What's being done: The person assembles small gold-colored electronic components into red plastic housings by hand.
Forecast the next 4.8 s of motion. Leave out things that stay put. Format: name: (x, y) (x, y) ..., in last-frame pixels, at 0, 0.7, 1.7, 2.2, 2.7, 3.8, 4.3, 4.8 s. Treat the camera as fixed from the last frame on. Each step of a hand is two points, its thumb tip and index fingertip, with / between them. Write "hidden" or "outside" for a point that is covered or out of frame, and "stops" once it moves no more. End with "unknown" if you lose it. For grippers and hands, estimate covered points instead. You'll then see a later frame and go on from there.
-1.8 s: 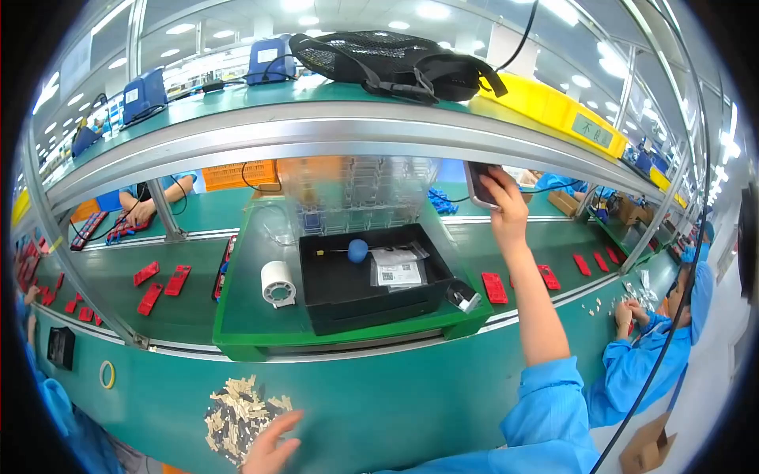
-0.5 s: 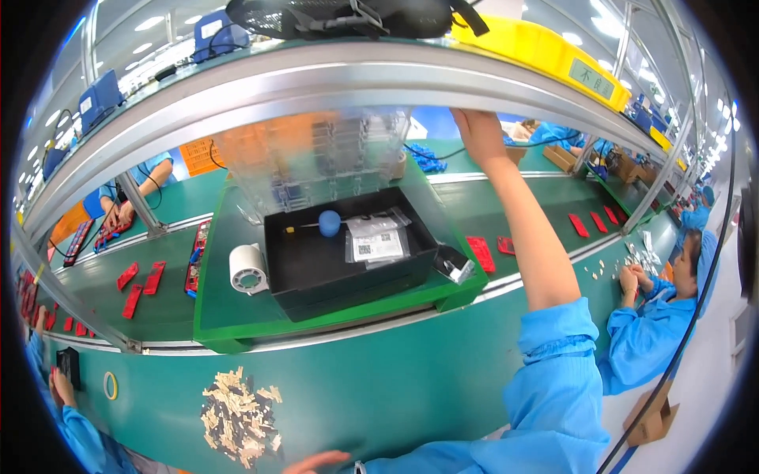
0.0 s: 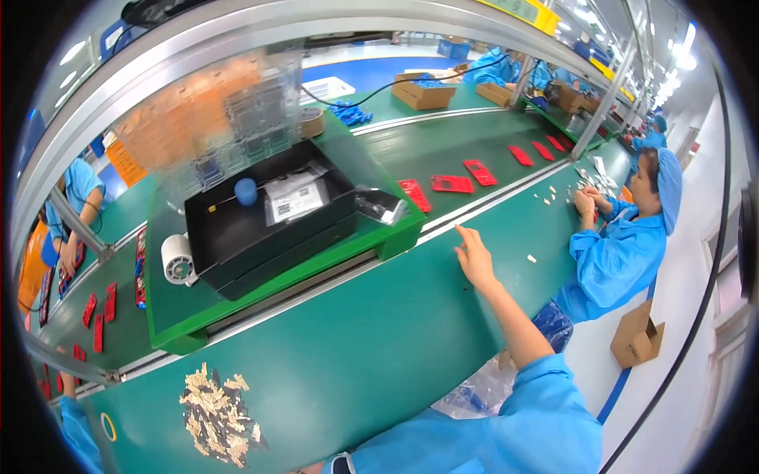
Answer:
red plastic housing: (414, 196) (433, 213) (337, 354) (330, 389) (313, 402) stops
small black and gold strip: hidden hidden hidden (241, 399) (227, 399) (343, 417) (326, 407) (330, 393)
left hand: (291, 471)/(287, 455) (228, 425)/(226, 420) (216, 418)/(188, 407) (249, 409)/(239, 399) (227, 403)/(224, 401) (338, 428)/(336, 423) (323, 418)/(317, 407) (320, 406)/(320, 395)
right hand: (457, 253)/(456, 229) (444, 232)/(447, 225) (249, 438)/(220, 404) (354, 402)/(330, 374) (337, 405)/(313, 389) (361, 357)/(356, 355) (331, 412)/(332, 401) (353, 387)/(345, 379)

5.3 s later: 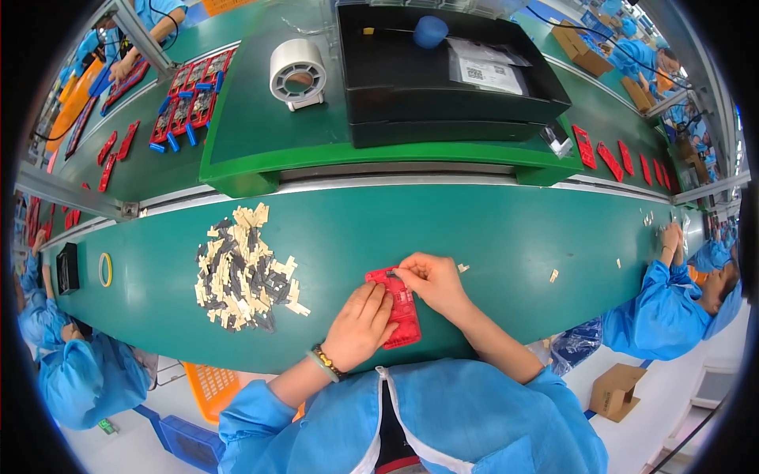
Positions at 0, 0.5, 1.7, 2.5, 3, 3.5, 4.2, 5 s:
red plastic housing: (395, 308) (394, 309) (397, 306) (367, 213) hidden hidden hidden hidden
red plastic housing: (584, 147) (584, 147) (584, 147) (578, 171) (515, 262) (401, 302) (407, 309) (407, 309)
left hand: (393, 325)/(389, 296) (392, 324)/(387, 298) (396, 302)/(398, 271) (379, 289)/(395, 261) (278, 270)/(273, 263) (275, 271)/(272, 263) (296, 280)/(295, 260) (305, 263)/(308, 260)
right hand: (396, 272)/(398, 275) (390, 270)/(395, 272) (447, 280)/(448, 264) (570, 179)/(571, 172) (499, 299)/(499, 295) (415, 344)/(403, 338) (332, 257)/(327, 255) (342, 260)/(331, 247)

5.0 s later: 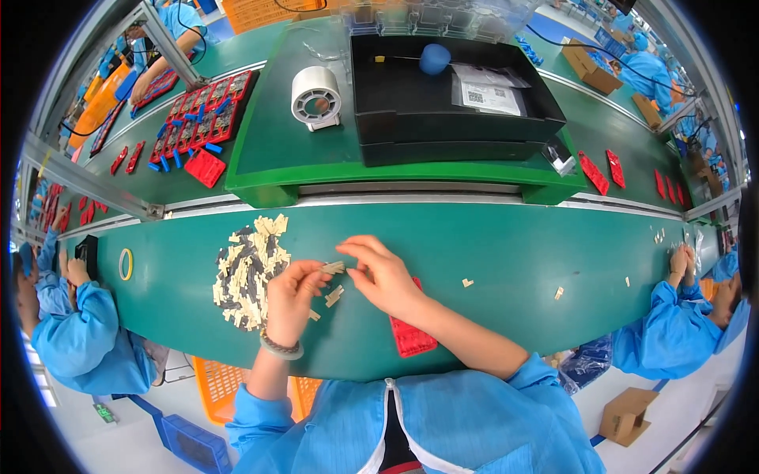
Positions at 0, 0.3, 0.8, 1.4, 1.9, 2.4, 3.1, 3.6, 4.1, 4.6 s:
red plastic housing: (410, 322) (410, 322) (410, 322) (410, 322) (412, 320) (412, 320) (412, 321) (411, 320) (404, 321) (404, 182)
small black and gold strip: (333, 268) (380, 279) (416, 318) (420, 326) (407, 302) (403, 288) (400, 289) (406, 286) hidden hidden
left hand: (318, 271)/(322, 268) (370, 285)/(372, 283) (412, 342)/(410, 332) (408, 338)/(416, 328) (394, 299)/(400, 277) (406, 333)/(399, 307) (403, 330)/(400, 306) (405, 320)/(404, 297) (403, 308)/(402, 280) (348, 285)/(339, 247)
right hand: (353, 270)/(344, 257) (386, 282)/(386, 271) (436, 302)/(432, 296) (419, 338)/(431, 328) (418, 309)/(417, 295) (408, 282)/(410, 286) (407, 285)/(410, 285) (418, 297)/(419, 286) (412, 358)/(412, 346) (421, 207)/(426, 194)

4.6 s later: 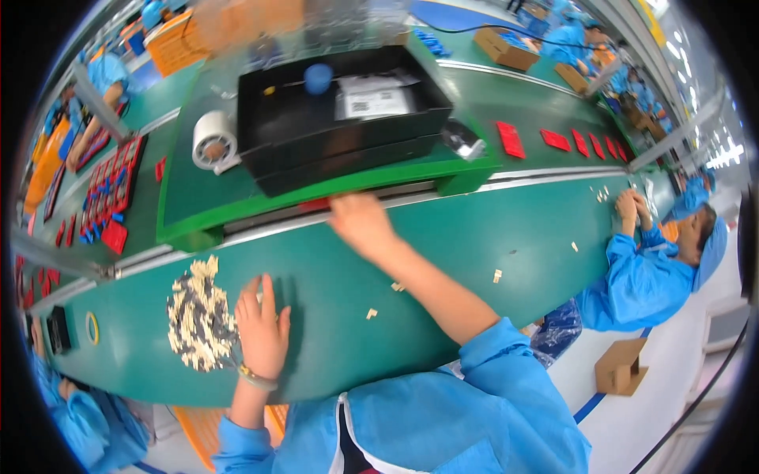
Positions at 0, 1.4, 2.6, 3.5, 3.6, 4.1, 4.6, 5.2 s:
red plastic housing: (510, 140) (485, 145) (361, 312) stops
small black and gold strip: hidden hidden (255, 302) (319, 324) (324, 307) (314, 319) (333, 324) (350, 327)
left hand: (283, 314)/(265, 279) (254, 330)/(232, 308) (247, 307)/(236, 281) (300, 313)/(301, 311) (285, 316)/(285, 314) (299, 332)/(292, 316) (330, 329)/(331, 323) (346, 343)/(347, 339)
right hand: (337, 225)/(340, 212) (478, 171)/(480, 156) (309, 332)/(300, 319) (327, 320)/(318, 312) (326, 309)/(318, 299) (318, 315)/(313, 310) (341, 327)/(334, 316) (357, 328)/(351, 326)

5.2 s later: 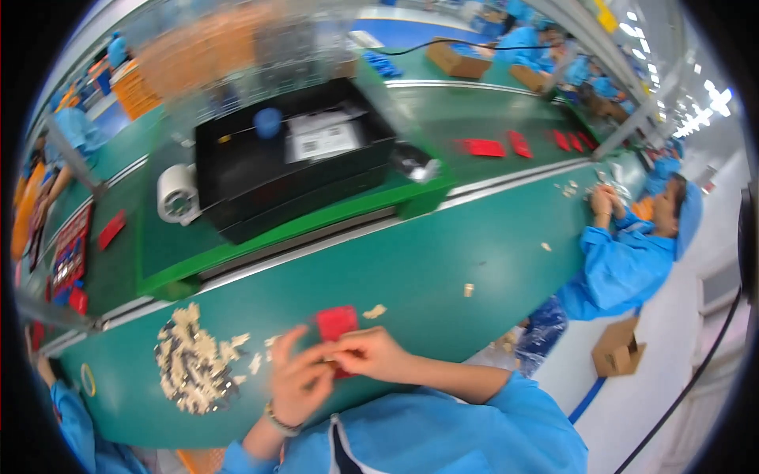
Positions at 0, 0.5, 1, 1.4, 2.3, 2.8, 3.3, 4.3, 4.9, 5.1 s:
red plastic housing: (483, 147) (483, 147) (483, 147) (483, 147) (483, 147) (483, 147) (483, 147) (478, 206) (336, 335) (336, 335)
small black and gold strip: (331, 357) (337, 353) (334, 317) (331, 290) (335, 311) (339, 309) hidden hidden hidden hidden
small black and gold strip: hidden hidden hidden (311, 392) hidden hidden hidden (307, 393) (320, 351) (323, 343)
left hand: (329, 372)/(329, 369) (331, 366)/(327, 352) (328, 347)/(326, 325) (318, 337)/(317, 314) (357, 359)/(344, 330) (356, 347)/(342, 318) (347, 331)/(332, 303) (309, 401)/(308, 389) (324, 364)/(326, 356) (323, 348)/(320, 343)
right hand: (338, 357)/(332, 355) (344, 363)/(347, 349) (386, 338)/(380, 325) (338, 299)/(340, 292) (340, 306)/(342, 306) (349, 317)/(349, 308) (466, 194)/(469, 181) (483, 222)/(480, 211) (327, 354)/(316, 342) (330, 345)/(320, 336)

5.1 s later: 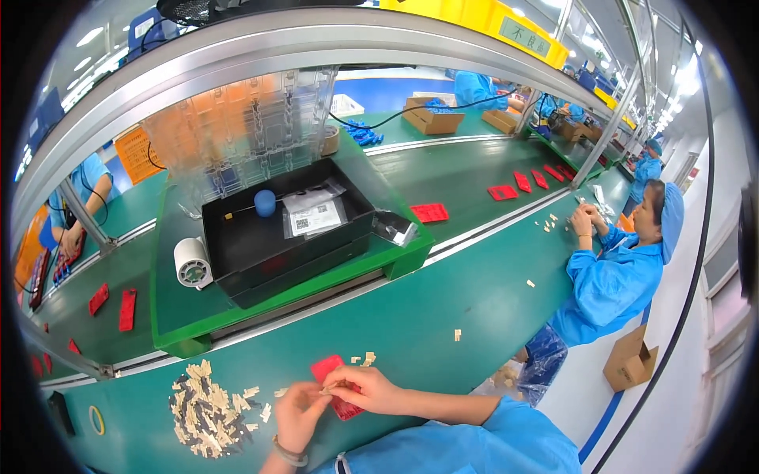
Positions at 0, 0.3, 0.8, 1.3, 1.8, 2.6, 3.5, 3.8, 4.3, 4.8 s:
small black and gold strip: (325, 390) (327, 392) (350, 400) (342, 393) (343, 365) hidden (328, 365) (327, 362) hidden hidden
left hand: (326, 397)/(323, 392) (324, 398)/(324, 394) (346, 417)/(342, 408) (343, 405)/(342, 397) (327, 386)/(325, 373) (325, 384)/(324, 376) (346, 397)/(337, 382) (346, 394)/(336, 378) (346, 396)/(335, 381) (341, 379)/(331, 360)
right hand: (332, 394)/(322, 385) (332, 393)/(326, 385) (358, 387)/(351, 384) (350, 401)/(355, 391) (361, 382)/(357, 372) (357, 386)/(361, 376) (336, 360)/(339, 362) (335, 360)/(338, 360) (345, 372)/(340, 363) (357, 418)/(351, 408)

